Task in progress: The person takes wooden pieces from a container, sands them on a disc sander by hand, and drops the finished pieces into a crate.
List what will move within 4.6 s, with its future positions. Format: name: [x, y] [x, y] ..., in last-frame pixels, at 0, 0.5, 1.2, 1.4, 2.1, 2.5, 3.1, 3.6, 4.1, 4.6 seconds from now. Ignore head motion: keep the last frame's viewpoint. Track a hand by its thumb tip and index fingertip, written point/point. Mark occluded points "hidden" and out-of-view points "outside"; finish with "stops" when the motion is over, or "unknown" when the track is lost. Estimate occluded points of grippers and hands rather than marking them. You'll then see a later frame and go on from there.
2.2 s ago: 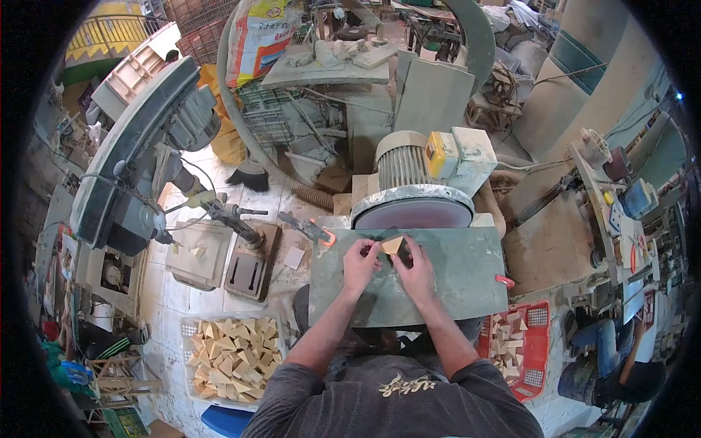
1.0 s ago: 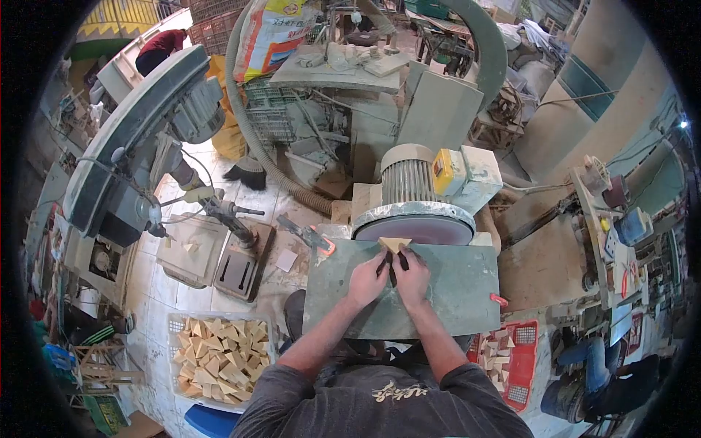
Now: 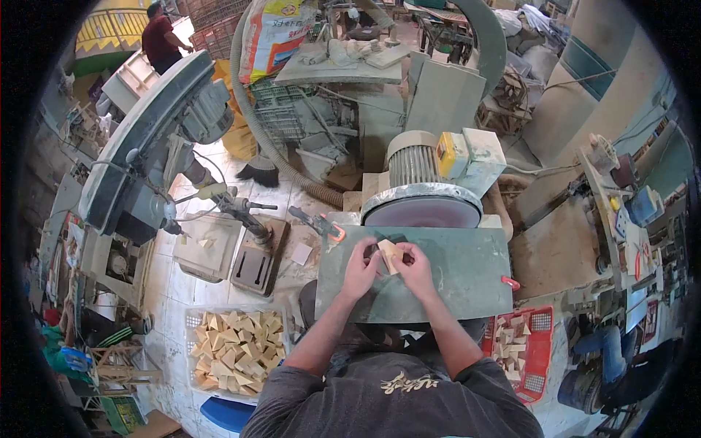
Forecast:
triangular wooden block: [390, 254] [397, 250] [399, 232] [401, 228] [387, 236] [403, 247] [397, 238] [392, 228] [390, 227] [398, 239]
left hand: [379, 253]/[380, 245] [384, 245]/[384, 244] [391, 244]/[386, 232] [398, 252]/[394, 234] [371, 242]/[372, 239] [393, 253]/[391, 245] [385, 245]/[384, 236] [388, 249]/[384, 230] [383, 244]/[381, 232] [389, 245]/[389, 239]
right hand: [392, 257]/[395, 246] [397, 257]/[403, 243] [402, 245]/[408, 234] [404, 241]/[409, 231] [392, 250]/[396, 241] [407, 258]/[412, 247] [402, 251]/[406, 239] [396, 240]/[401, 230] [394, 241]/[399, 229] [401, 254]/[402, 239]

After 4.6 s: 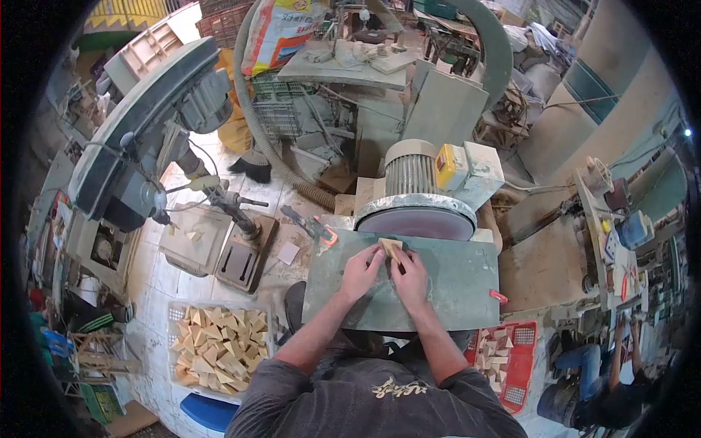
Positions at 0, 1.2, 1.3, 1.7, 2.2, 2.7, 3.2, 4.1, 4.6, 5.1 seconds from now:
triangular wooden block: [391, 247] [395, 236] [393, 240] [375, 245] [383, 254] [385, 236] [386, 236] [389, 249] [389, 238] [393, 238]
left hand: [382, 253]/[381, 246] [392, 255]/[389, 240] [389, 257]/[386, 242] [373, 251]/[368, 239] [383, 260]/[378, 241] [378, 249]/[376, 239] [382, 251]/[380, 241] [377, 254]/[374, 245] [382, 255]/[377, 239] [386, 259]/[386, 240]

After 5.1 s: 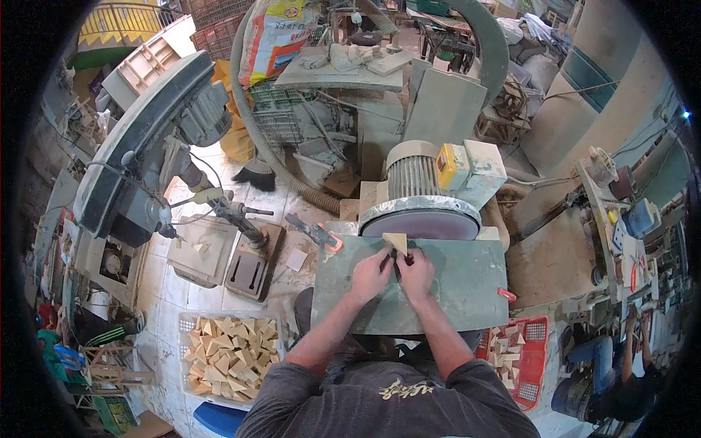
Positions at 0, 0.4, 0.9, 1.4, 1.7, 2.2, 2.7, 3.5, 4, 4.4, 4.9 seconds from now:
triangular wooden block: [398, 241] [400, 241] [382, 255] [389, 244] [388, 240] [394, 241] [391, 240] [385, 265] [389, 258] [392, 244] [394, 241]
left hand: [392, 263]/[390, 244] [393, 262]/[392, 244] [383, 263]/[378, 249] [386, 258]/[378, 242] [383, 254]/[380, 241] [388, 254]/[384, 242] [385, 253]/[382, 242] [379, 263]/[379, 253] [379, 262]/[376, 252] [380, 252]/[378, 247] [380, 248]/[378, 244]
right hand: [401, 253]/[406, 254] [402, 253]/[409, 249] [395, 263]/[397, 254] [396, 265]/[399, 245] [395, 262]/[397, 242] [398, 261]/[402, 241] [398, 262]/[398, 242] [385, 279]/[395, 264] [392, 273]/[400, 260] [404, 254]/[406, 251] [407, 251]/[410, 249]

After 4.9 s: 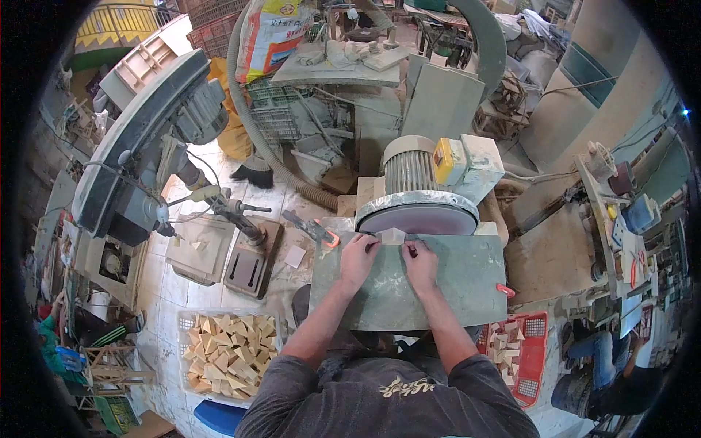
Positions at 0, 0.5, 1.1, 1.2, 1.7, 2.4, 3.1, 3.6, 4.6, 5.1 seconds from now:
triangular wooden block: [391, 237] [389, 236] [386, 253] [390, 246] [390, 236] [389, 236] [391, 250] [387, 253] [393, 236] [394, 246]
right hand: [404, 246]/[407, 245] [403, 245]/[407, 241] [388, 264]/[394, 246] [397, 256]/[403, 246] [404, 246]/[408, 245] [403, 246]/[408, 244] [394, 265]/[401, 253] [396, 263]/[400, 249] [405, 246]/[410, 244] [398, 257]/[408, 252]

